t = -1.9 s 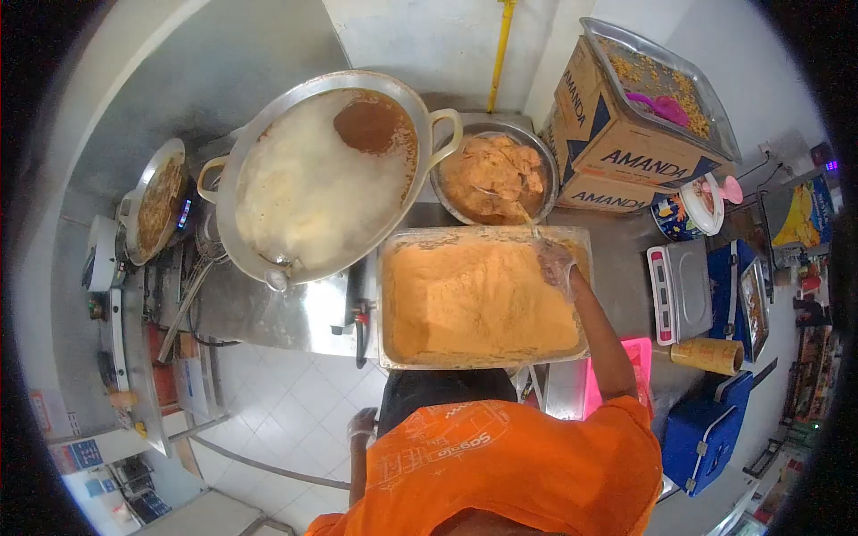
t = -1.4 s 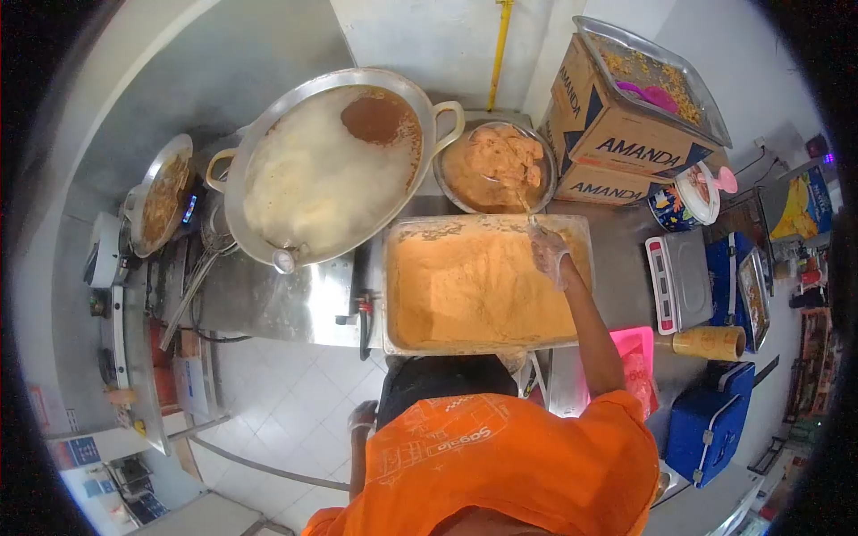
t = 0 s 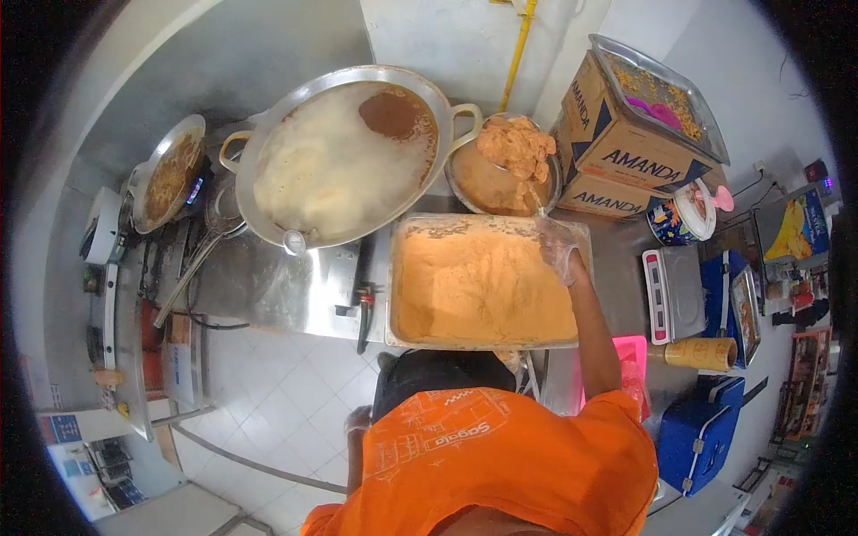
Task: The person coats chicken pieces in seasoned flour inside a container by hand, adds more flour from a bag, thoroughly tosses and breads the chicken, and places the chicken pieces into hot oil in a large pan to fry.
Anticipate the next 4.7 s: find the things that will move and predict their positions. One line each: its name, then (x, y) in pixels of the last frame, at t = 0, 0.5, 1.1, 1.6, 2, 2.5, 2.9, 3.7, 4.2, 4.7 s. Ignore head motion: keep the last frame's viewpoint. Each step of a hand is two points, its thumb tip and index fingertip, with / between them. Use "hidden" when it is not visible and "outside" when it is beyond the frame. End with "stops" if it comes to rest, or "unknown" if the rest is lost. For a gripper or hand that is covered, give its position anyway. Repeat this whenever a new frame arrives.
long-handled metal strainer: (524, 172) (524, 175) (523, 184) (520, 189) (508, 198) (513, 200) (528, 276) (517, 289) (535, 284) (537, 153)
first scoop of marinated chicken pieces: (516, 146) (516, 147) (516, 153) (517, 151) (515, 159) (518, 159) (530, 222) (501, 295) stops
left hand: (375, 416)/(372, 409) (375, 416)/(373, 407) (372, 425)/(369, 414) (363, 433)/(359, 423) (358, 454)/(353, 444) (366, 458)/(362, 451) (362, 445)/(360, 438) (362, 447)/(366, 446) (358, 432)/(364, 433) (365, 392)/(368, 392)
right hand: (544, 221)/(545, 228) (544, 224)/(545, 228) (543, 229)/(546, 235) (536, 230)/(529, 230) (527, 233)/(519, 240) (533, 236)/(521, 231) (559, 331)/(558, 335) (556, 359)/(564, 345) (552, 369)/(561, 358) (571, 209)/(576, 207)

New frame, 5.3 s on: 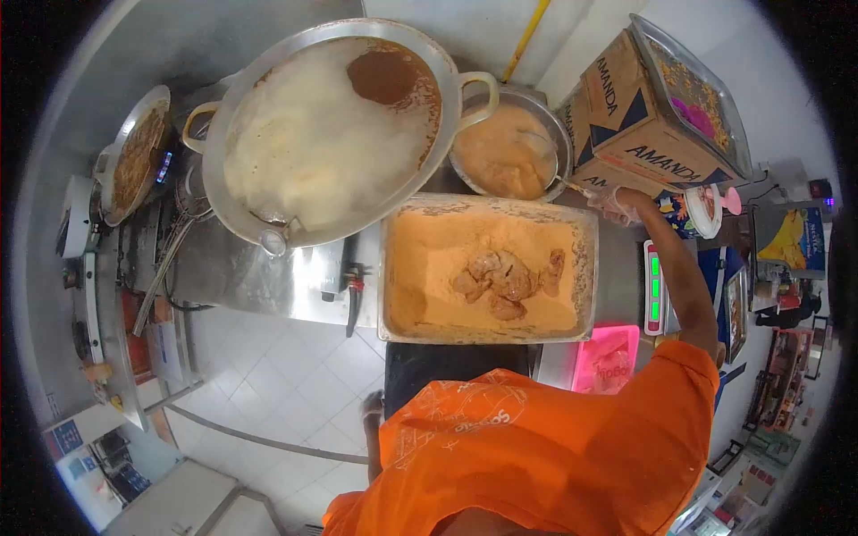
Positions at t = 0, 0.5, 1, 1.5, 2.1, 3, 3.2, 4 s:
long-handled metal strainer: (544, 163) (516, 179) (501, 161) (501, 164) (512, 177) (527, 173) (543, 159) (548, 159)
second scoop of marinated chicken pieces: hidden (484, 163) (485, 142) (491, 136) (496, 144) (515, 138) (532, 117) (541, 110)
left hand: (384, 396)/(379, 389) (365, 376)/(369, 375) (367, 382)/(370, 382) (368, 383)/(372, 381) (371, 383)/(374, 382) (372, 395)/(370, 390) (372, 399)/(371, 395) (375, 416)/(367, 405)
right hand: (593, 204)/(602, 209) (565, 207)/(575, 215) (547, 190)/(538, 200) (537, 214)/(531, 225) (542, 249)/(531, 251) (542, 245)/(530, 244) (552, 236)/(543, 237) (550, 238)/(538, 239)

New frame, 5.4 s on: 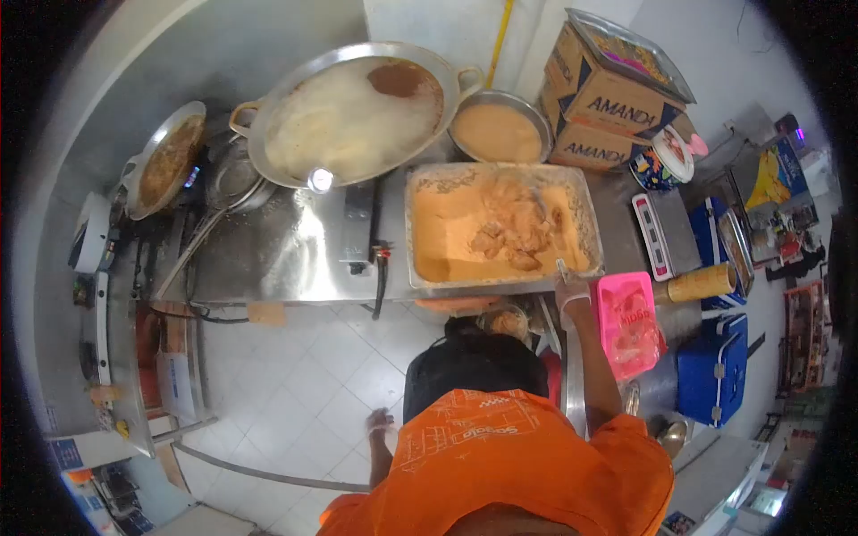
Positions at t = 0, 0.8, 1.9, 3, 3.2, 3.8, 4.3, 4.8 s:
long-handled metal strainer: (528, 217) (559, 146) (511, 154) (518, 136) (527, 128) (524, 126) (520, 134) (545, 198)
third scoop of marinated chicken pieces: hidden hidden hidden (510, 129) (518, 120) (513, 112) (509, 119) (532, 188)
left hand: (384, 407)/(386, 407) (401, 387)/(400, 385) (390, 353)/(392, 355) (398, 363)/(398, 362) (390, 360)/(392, 360) (400, 392)/(394, 385) (392, 403)/(388, 400) (394, 402)/(394, 401)
right hand: (558, 273)/(563, 274) (583, 214)/(580, 224) (538, 162)/(536, 170) (541, 192)/(531, 190) (546, 189)/(536, 184) (536, 179)/(525, 177) (526, 168)/(522, 170) (566, 267)/(572, 269)

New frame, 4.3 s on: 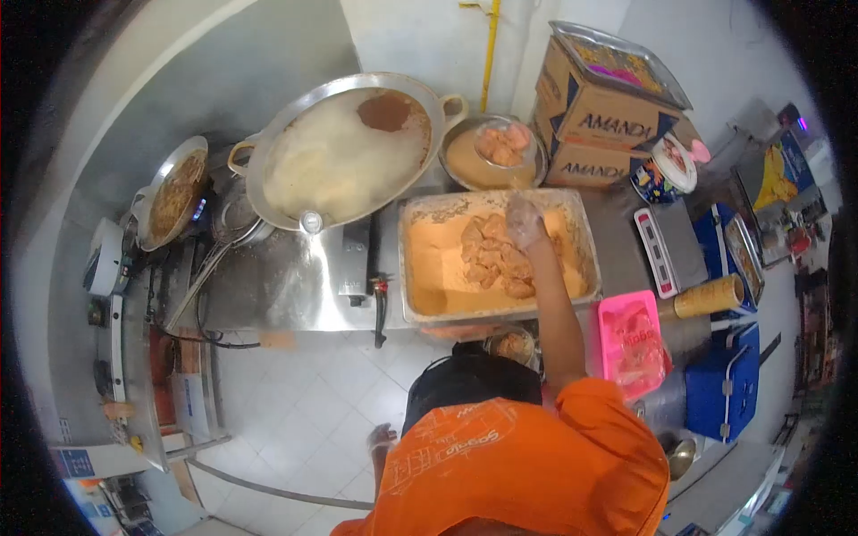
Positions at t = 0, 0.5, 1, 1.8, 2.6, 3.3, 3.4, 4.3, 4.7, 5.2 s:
long-handled metal strainer: (507, 162) (535, 226) (524, 139) (497, 179) (501, 151) (504, 166) (499, 170) (518, 166) (477, 167) hidden
third scoop of marinated chicken pieces: (501, 143) (528, 213) (529, 243) (529, 243) (529, 243) (529, 243) (529, 243) (529, 243) hidden hidden
small scoop of marinated chicken pieces: hidden hidden hidden hidden (485, 140) (494, 151) (492, 156) (500, 242) hidden hidden
left hand: (393, 428)/(389, 425) (395, 427)/(396, 426) (390, 387)/(394, 388) (398, 383)/(401, 384) (394, 378)/(398, 379) (400, 437)/(395, 431) (394, 434)/(391, 429) (391, 436)/(394, 433) (364, 436)/(370, 435) (364, 484)/(364, 481)
right hand: (515, 197)/(511, 199) (557, 297)/(565, 298) (550, 186)/(556, 182) (551, 178)/(545, 187) (542, 207)/(533, 218) (515, 207)/(512, 214) (517, 206)/(513, 215) (536, 237)/(531, 245) (493, 197)/(481, 203) (345, 369)/(348, 373)

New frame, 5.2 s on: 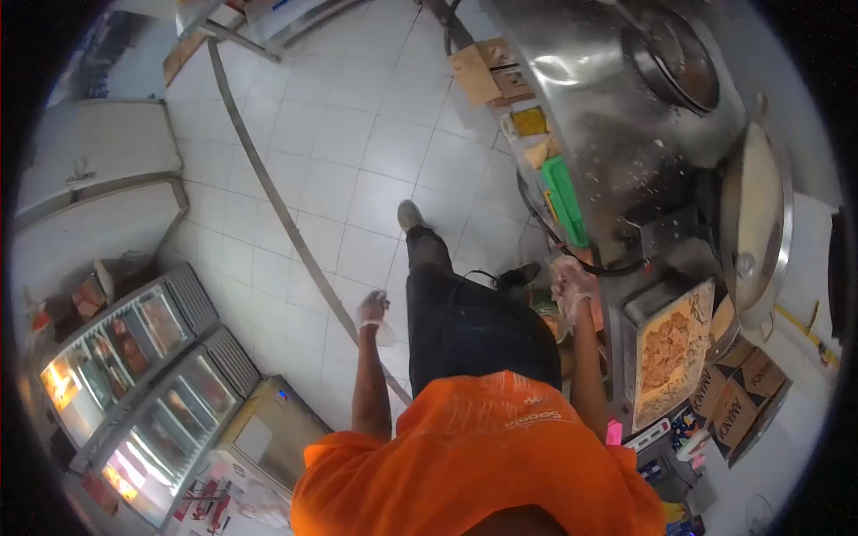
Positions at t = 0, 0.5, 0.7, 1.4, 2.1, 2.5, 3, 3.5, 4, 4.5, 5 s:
clear bag of orange seasoned flour: (539, 154) (539, 154) (549, 150) (265, 212) (133, 88) (124, 73) (114, 66) (110, 53) (109, 49) (115, 38) (136, 10)
left hand: (376, 292)/(377, 286) (355, 324)/(356, 322) (365, 339)/(365, 338) (247, 227)/(270, 209) (116, 114)/(132, 91) (115, 88)/(124, 77) (108, 73)/(112, 73) (102, 65)/(111, 55) (102, 60)/(112, 48) (108, 46)/(120, 36) unknown
right hand: (564, 262)/(556, 263) (512, 155)/(525, 151) (533, 150)/(545, 152) (282, 193)/(286, 188) outside unknown

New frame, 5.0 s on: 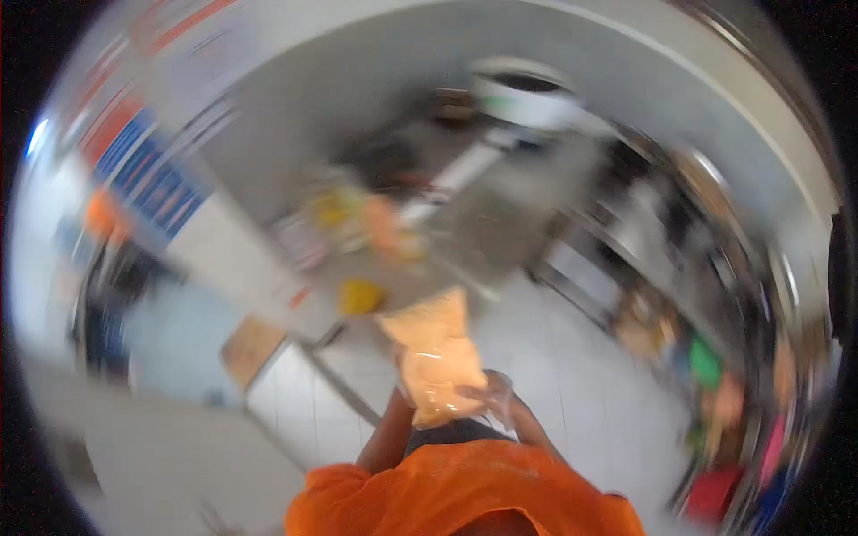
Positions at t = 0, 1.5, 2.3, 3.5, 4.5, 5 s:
clear bag of orange seasoned flour: (436, 359) (749, 405) (792, 390) (796, 386) stops
right hand: (458, 388)/(458, 382) (764, 448)/(763, 448) (795, 410)/(795, 405) (788, 403)/(789, 399) (799, 385)/(797, 378) (796, 384)/(794, 380)

